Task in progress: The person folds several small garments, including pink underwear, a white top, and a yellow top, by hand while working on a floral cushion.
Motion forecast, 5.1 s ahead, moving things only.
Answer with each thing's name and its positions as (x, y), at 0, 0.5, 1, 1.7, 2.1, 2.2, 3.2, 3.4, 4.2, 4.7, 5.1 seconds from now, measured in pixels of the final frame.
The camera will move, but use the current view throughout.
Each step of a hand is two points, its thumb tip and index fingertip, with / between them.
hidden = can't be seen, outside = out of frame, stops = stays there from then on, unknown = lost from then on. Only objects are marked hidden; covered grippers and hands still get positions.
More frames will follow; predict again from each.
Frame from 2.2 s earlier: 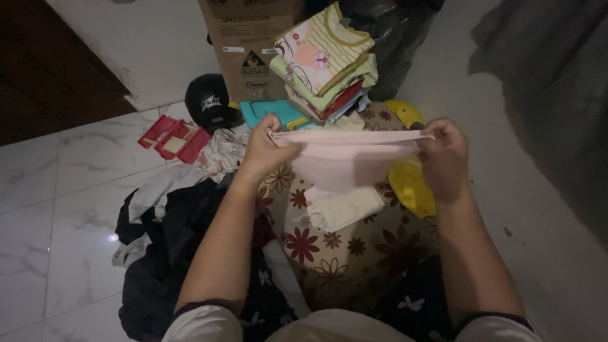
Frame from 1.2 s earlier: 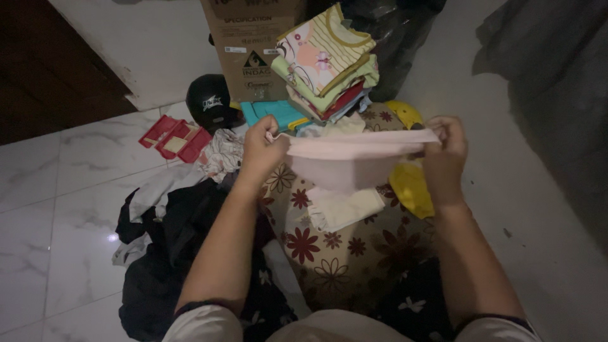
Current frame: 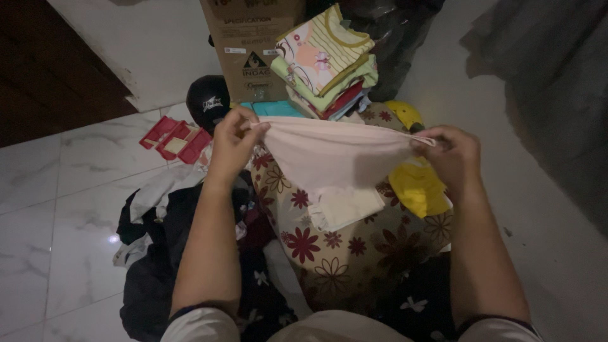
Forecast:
pink underwear: (340, 152) (341, 164) (344, 163) (319, 156) (338, 146) (340, 146) (342, 147) (343, 147) (341, 184) (335, 181) (363, 191)
left hand: (266, 126)/(256, 125) (244, 128)/(246, 99) (316, 155)/(333, 154) (286, 137)/(300, 133) (282, 129)/(294, 132) (280, 129)/(293, 133) (280, 136)/(276, 126) (276, 137)/(271, 135) (341, 156)/(341, 153) (341, 159)/(344, 148) (357, 181)/(359, 166)
right hand: (412, 143)/(413, 137) (434, 139)/(434, 139) (403, 130)/(379, 133) (366, 154)/(358, 142) (400, 136)/(394, 129) (403, 134)/(396, 129) (405, 133)/(407, 131) (409, 136)/(409, 135) (345, 163)/(346, 158) (351, 167)/(351, 144) (362, 168)/(367, 166)

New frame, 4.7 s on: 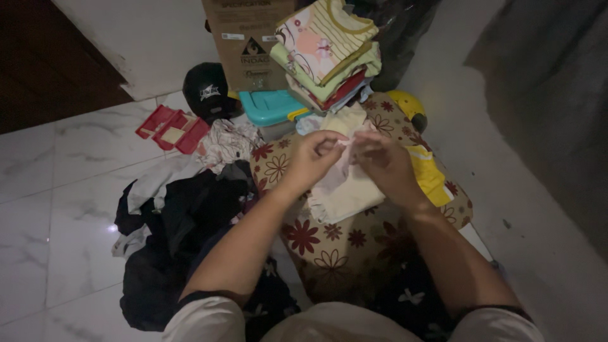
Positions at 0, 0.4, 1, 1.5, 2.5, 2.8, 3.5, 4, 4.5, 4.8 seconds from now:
pink underwear: (336, 171) (365, 182) (370, 180) (375, 161) (372, 147) (371, 146) (357, 187) (342, 195) stops
left hand: (342, 149)/(345, 138) (358, 171)/(360, 156) (357, 164)/(359, 161) (344, 161)/(360, 160) (340, 168)/(319, 129) (332, 164)/(324, 139) (346, 180)/(339, 180) (328, 183)/(326, 175) (326, 182)/(320, 159) (325, 182)/(318, 154)
right hand: (353, 157)/(353, 134) (363, 158)/(368, 156) (377, 148)/(378, 150) (404, 118)/(400, 121) (409, 110)/(400, 103) (407, 107)/(399, 100) (360, 154)/(362, 156) (360, 172)/(357, 165) (362, 184)/(361, 165) (360, 185)/(365, 176)

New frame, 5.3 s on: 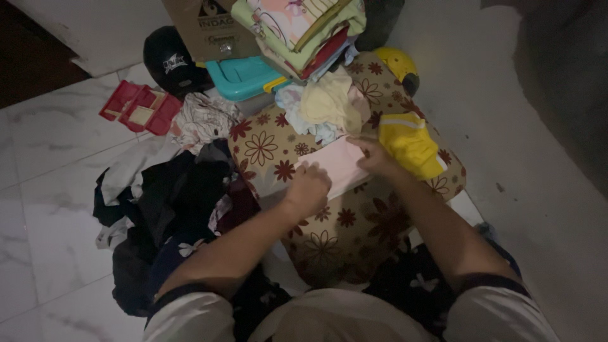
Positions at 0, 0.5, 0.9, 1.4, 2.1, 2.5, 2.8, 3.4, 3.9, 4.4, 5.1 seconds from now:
pink underwear: (337, 165) (333, 165) (330, 164) (322, 184) stops
pale yellow underwear: (331, 103) (331, 103) (331, 103) (331, 103) (326, 118) (332, 128) (327, 129) (305, 126) (303, 102) (319, 110) (305, 117)
left hand: (322, 194)/(320, 186) (330, 173)/(333, 154) (331, 184)/(317, 151) (337, 162)/(317, 121) (296, 90)/(303, 89) (331, 125)/(324, 106) (310, 110)/(310, 103) (284, 114)/(274, 92) (227, 90)/(230, 83) (233, 101)/(222, 84) (220, 82)/(222, 71)
right hand: (358, 162)/(346, 138) (340, 166)/(340, 147) (334, 172)/(351, 140) (354, 123)/(357, 104) (374, 109)/(367, 94) (353, 112)/(352, 113) (350, 108)/(348, 103) (344, 91)/(347, 82) (371, 75)/(375, 64) (411, 66)/(422, 57) (406, 74)/(394, 64)

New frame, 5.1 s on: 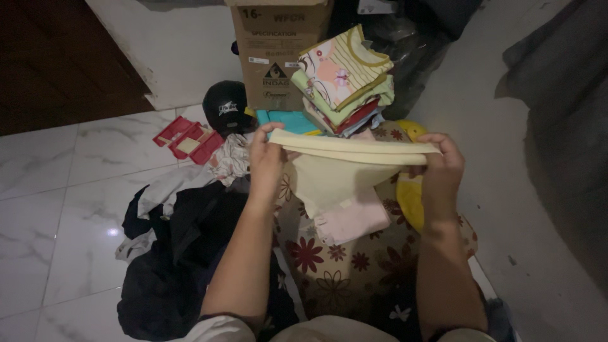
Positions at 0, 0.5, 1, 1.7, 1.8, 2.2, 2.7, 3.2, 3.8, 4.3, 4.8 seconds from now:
pale yellow underwear: (344, 168) (366, 170) (353, 172) (349, 177) (350, 177) (344, 180) (386, 200) (327, 169) (320, 164) (340, 168) (371, 171)
left hand: (279, 133)/(282, 125) (301, 155)/(300, 153) (281, 151)/(289, 153) (284, 147)/(274, 145) (282, 144)/(273, 140) (277, 146)/(264, 120) (325, 160)/(368, 171) (314, 159)/(335, 151) (293, 151)/(313, 141) (298, 151)/(308, 143) (314, 165)/(306, 140)
right hand: (427, 148)/(418, 139) (457, 151)/(447, 138) (443, 154)/(426, 163) (426, 160)/(441, 158) (429, 161)/(447, 157) (429, 173)/(432, 155) (459, 132)/(460, 131) (358, 166)/(341, 160) (363, 168)/(348, 161) (410, 149)/(405, 136) (423, 159)/(432, 137)

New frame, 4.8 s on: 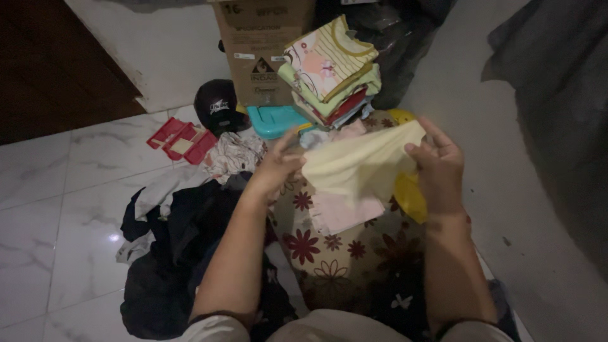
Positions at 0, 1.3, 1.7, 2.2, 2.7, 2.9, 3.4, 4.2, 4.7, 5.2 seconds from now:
pale yellow underwear: (361, 161) (379, 164) (372, 158) (354, 162) (344, 158) (343, 160) (345, 163) (345, 161) (349, 161) (347, 169)
left hand: (304, 158)/(295, 134) (321, 146)/(342, 148) (310, 143)/(314, 136) (302, 143)/(301, 129) (295, 142)/(291, 127) (295, 145)/(293, 128) (298, 146)/(296, 130) (298, 148)/(295, 129) (290, 148)/(287, 145) (314, 146)/(305, 153)
right hand: (411, 147)/(419, 124) (435, 155)/(441, 128) (430, 148)/(438, 130) (424, 144)/(419, 137) (398, 152)/(400, 141) (400, 150)/(400, 141) (408, 152)/(405, 139) (402, 150)/(401, 140) (409, 151)/(410, 148) (383, 152)/(387, 161)

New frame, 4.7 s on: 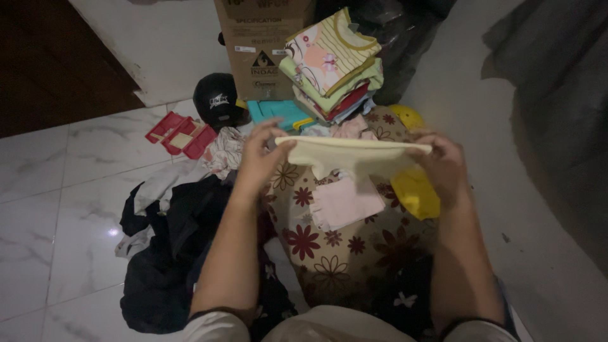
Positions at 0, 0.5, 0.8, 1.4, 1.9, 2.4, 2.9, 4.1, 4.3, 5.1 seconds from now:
pale yellow underwear: (350, 156) (347, 164) (348, 167) (350, 193) (384, 165) (389, 163) (372, 163) (367, 166) (374, 166) (371, 184)
left hand: (290, 143)/(287, 140) (314, 141)/(305, 148) (349, 156)/(344, 154) (353, 171)/(353, 156) (352, 170)/(358, 164) (361, 189)/(351, 165) (354, 184)/(339, 160) (346, 191)/(339, 173) (349, 193)/(352, 186) (350, 191)/(361, 187)
right hand: (410, 146)/(411, 142) (383, 147)/(388, 155) (351, 166)/(352, 156) (356, 169)/(364, 163) (420, 139)/(418, 144) (420, 138)/(415, 144) (399, 141)/(394, 145) (393, 145)/(391, 146) (402, 142)/(398, 146) (387, 157)/(383, 156)

